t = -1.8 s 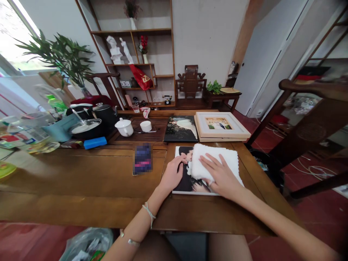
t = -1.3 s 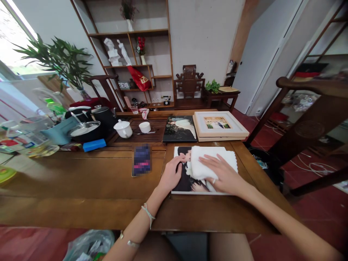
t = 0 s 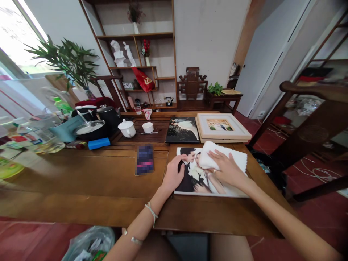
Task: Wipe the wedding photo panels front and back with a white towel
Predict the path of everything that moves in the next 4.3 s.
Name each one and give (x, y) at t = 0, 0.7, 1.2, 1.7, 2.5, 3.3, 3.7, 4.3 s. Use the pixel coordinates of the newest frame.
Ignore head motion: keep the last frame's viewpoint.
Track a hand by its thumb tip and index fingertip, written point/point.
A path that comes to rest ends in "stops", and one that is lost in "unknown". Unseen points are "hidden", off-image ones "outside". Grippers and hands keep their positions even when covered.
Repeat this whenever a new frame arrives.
white towel: (221, 157) (237, 176) (217, 190) (295, 176) (285, 161) (222, 154) (221, 154) (226, 152)
white wedding photo panel with yellow stand: (207, 171) (205, 171) (206, 180) (236, 159) (202, 172) (201, 168) stops
left hand: (182, 164)/(189, 161) (180, 160)/(175, 154) (178, 163)/(175, 156) (193, 166)/(180, 152) (177, 158)/(180, 159) (183, 156)/(177, 151) (189, 169)/(178, 154) (186, 166)/(186, 157)
right hand: (214, 168)/(207, 153) (250, 195)/(229, 176) (217, 214)/(203, 184) (250, 172)/(266, 161) (280, 172)/(292, 160) (223, 166)/(211, 152) (222, 166)/(209, 153) (228, 163)/(216, 148)

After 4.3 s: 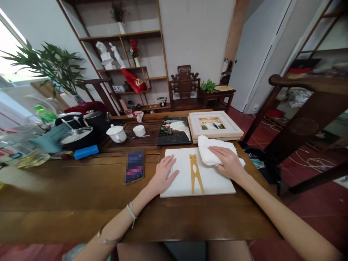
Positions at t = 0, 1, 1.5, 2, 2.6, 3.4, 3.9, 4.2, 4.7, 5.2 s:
white towel: (217, 152) (210, 164) (217, 153) (205, 161) (216, 180) (212, 168) (193, 186) (198, 160) (197, 178) (207, 190)
right hand: (220, 163)/(207, 149) (214, 177)/(198, 166) (218, 166)/(204, 153) (210, 172)/(193, 166) (219, 191)/(200, 184) (211, 181)/(197, 170) (194, 206)/(177, 191) (197, 173)/(184, 162) (191, 193)/(181, 178) (193, 206)/(185, 187)

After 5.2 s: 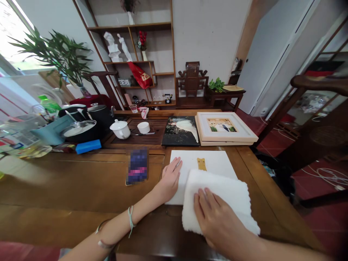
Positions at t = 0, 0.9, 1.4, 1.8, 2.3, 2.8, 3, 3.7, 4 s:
white towel: (217, 202) (200, 154) (237, 186) (230, 168) (247, 213) (226, 158) (229, 168) (222, 160) (226, 211)
right hand: (201, 219)/(193, 195) (198, 162)/(191, 158) (233, 202)/(214, 189) (228, 184)/(211, 164) (255, 242)/(216, 204) (221, 171)/(208, 152) (229, 186)/(209, 165) (216, 174)/(206, 156) (220, 238)/(195, 202)

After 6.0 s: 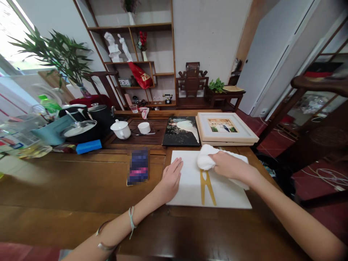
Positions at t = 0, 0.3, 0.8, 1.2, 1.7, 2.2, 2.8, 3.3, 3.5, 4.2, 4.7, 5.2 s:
white towel: (219, 159) (222, 160) (226, 158) (203, 159) (207, 155) (200, 154) (205, 167) (212, 195) (209, 183) (211, 190) (225, 167) (230, 170)
right hand: (220, 166)/(213, 167) (218, 164)/(212, 164) (225, 159)/(218, 161) (202, 170)/(189, 161) (207, 162)/(201, 162) (199, 162)/(189, 158) (199, 184)/(188, 162) (203, 224)/(186, 190) (202, 207)/(187, 180) (209, 214)/(188, 187) (224, 183)/(207, 164) (235, 186)/(212, 166)

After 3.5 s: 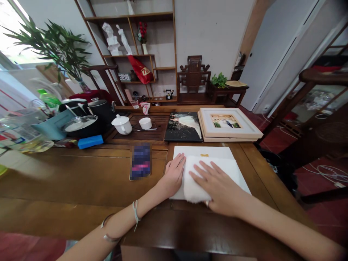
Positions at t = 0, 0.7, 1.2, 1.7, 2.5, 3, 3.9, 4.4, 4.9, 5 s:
white towel: (212, 178) (215, 184) (229, 162) (233, 166) (247, 191) (236, 169) (233, 163) (239, 173) (249, 198) (253, 210)
right hand: (206, 201)/(190, 175) (212, 208)/(191, 182) (227, 178)/(210, 159) (239, 181)/(216, 162) (258, 211)/(222, 183) (230, 185)/(216, 164) (224, 180)/(214, 160) (229, 189)/(216, 167) (240, 221)/(220, 189) (245, 235)/(224, 198)

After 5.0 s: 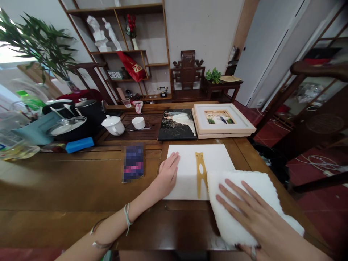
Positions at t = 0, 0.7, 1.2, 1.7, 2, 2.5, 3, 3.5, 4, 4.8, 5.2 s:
white towel: (246, 206) (198, 152) (223, 154) (185, 150) (198, 151) (204, 185) (202, 175) (204, 154) (227, 204) (244, 197) (222, 153)
right hand: (239, 231)/(217, 197) (184, 156)/(184, 151) (214, 152)/(212, 147) (169, 150)/(174, 151) (186, 161)/(184, 151) (184, 213)/(179, 183) (186, 199)/(181, 173) (191, 167)/(187, 152) (227, 234)/(199, 201) (244, 224)/(215, 193) (208, 161)/(204, 151)

